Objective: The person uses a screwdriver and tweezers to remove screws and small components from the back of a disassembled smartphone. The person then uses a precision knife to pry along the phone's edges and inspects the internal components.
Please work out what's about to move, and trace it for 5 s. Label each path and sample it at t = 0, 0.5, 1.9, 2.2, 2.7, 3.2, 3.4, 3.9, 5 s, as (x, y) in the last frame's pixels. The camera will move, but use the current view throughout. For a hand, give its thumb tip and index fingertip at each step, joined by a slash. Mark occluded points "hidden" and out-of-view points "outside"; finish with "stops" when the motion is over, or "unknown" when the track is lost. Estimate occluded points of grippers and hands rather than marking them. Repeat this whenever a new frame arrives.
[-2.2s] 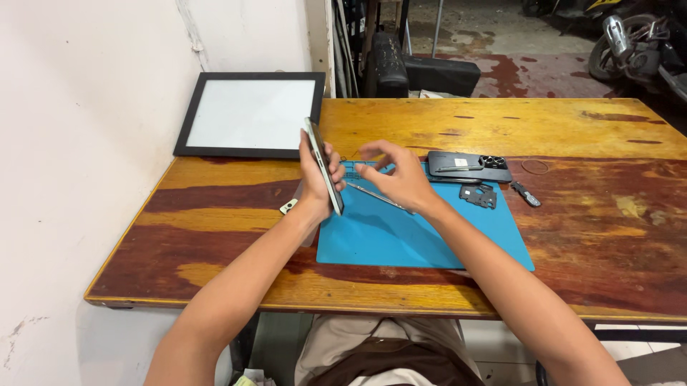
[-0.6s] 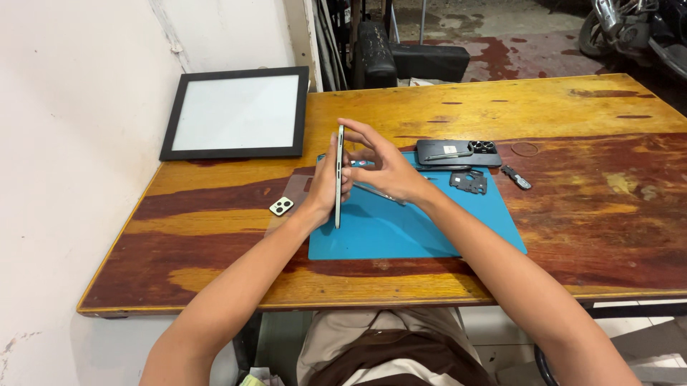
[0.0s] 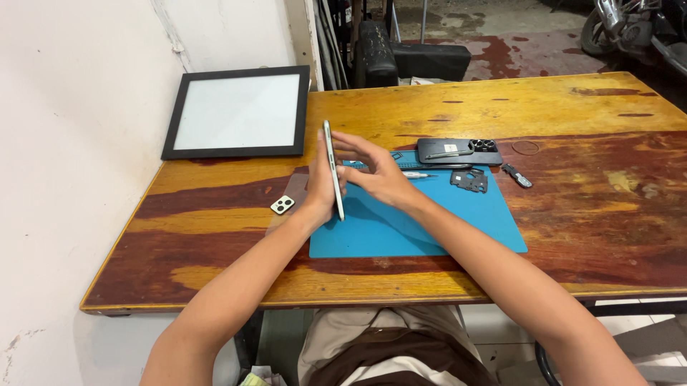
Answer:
opened smartphone with exposed battery: (334, 170) (332, 171) (330, 171) (329, 170) (320, 168) (319, 168) (317, 166) (316, 164) (315, 154)
slim metal precision knife: hidden hidden hidden (374, 192) (364, 188) (349, 157) (347, 162) (343, 168) (326, 184)
left hand: (318, 134)/(337, 167) (314, 135)/(334, 166) (314, 133)/(331, 169) (315, 133)/(333, 161) (305, 132)/(321, 158) (301, 133)/(318, 164) (299, 132)/(317, 165) (295, 131)/(315, 162) (297, 126)/(318, 159)
right hand: (337, 174)/(331, 132) (336, 180)/(329, 134) (336, 185)/(326, 139) (351, 172)/(342, 152) (361, 186)/(363, 180) (346, 160)/(335, 143) (341, 165)/(325, 145) (337, 172)/(323, 155) (313, 212)/(331, 183)

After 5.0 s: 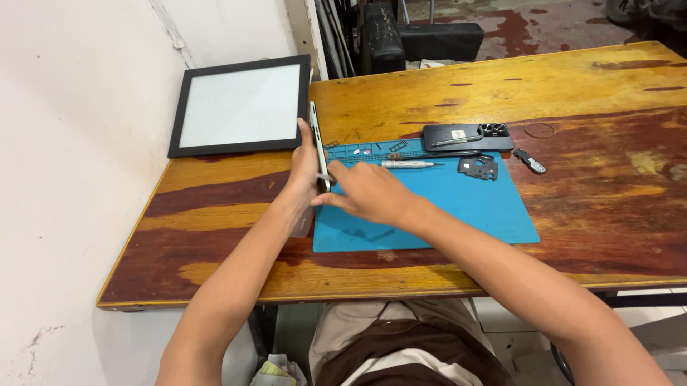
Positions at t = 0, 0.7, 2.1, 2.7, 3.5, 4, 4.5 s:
opened smartphone with exposed battery: (320, 147) (328, 153) (332, 158) (315, 148) (322, 130) (316, 129) (323, 138)
slim metal precision knife: (330, 178) (342, 156) (339, 171) hidden hidden hidden hidden
left hand: (300, 119)/(323, 152) (312, 121)/(338, 150) (327, 122)/(335, 157) (299, 120)/(331, 140) (330, 121)/(335, 117) (333, 120)/(332, 110) (317, 114)/(327, 118)
right hand: (317, 207)/(336, 177) (328, 221)/(352, 160) (318, 228)/(338, 192) (317, 205)/(343, 195) (348, 190)/(357, 168) (347, 188)/(374, 164) (349, 196)/(360, 176)

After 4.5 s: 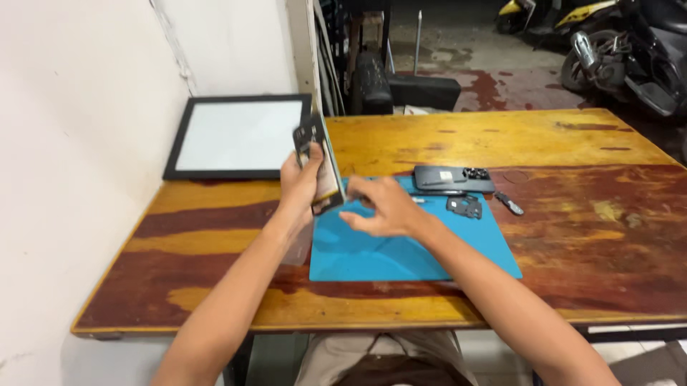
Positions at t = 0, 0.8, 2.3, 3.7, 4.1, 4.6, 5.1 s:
opened smartphone with exposed battery: (320, 163) (314, 169) (318, 167) (325, 185) (321, 179) (327, 194) (328, 194)
slim metal precision knife: hidden hidden (335, 190) (373, 193) (375, 185) stops
left hand: (316, 140)/(325, 145) (306, 137)/(327, 166) (312, 137)/(326, 164) (334, 161)/(338, 163) (334, 159)/(329, 162) (326, 166)/(344, 173) (328, 167)/(347, 172)
right hand: (344, 217)/(355, 200) (322, 214)/(331, 230) (331, 200)/(334, 201) (357, 156)/(350, 168) (359, 156)/(349, 160) (351, 165)/(346, 172) (352, 166)/(348, 174)

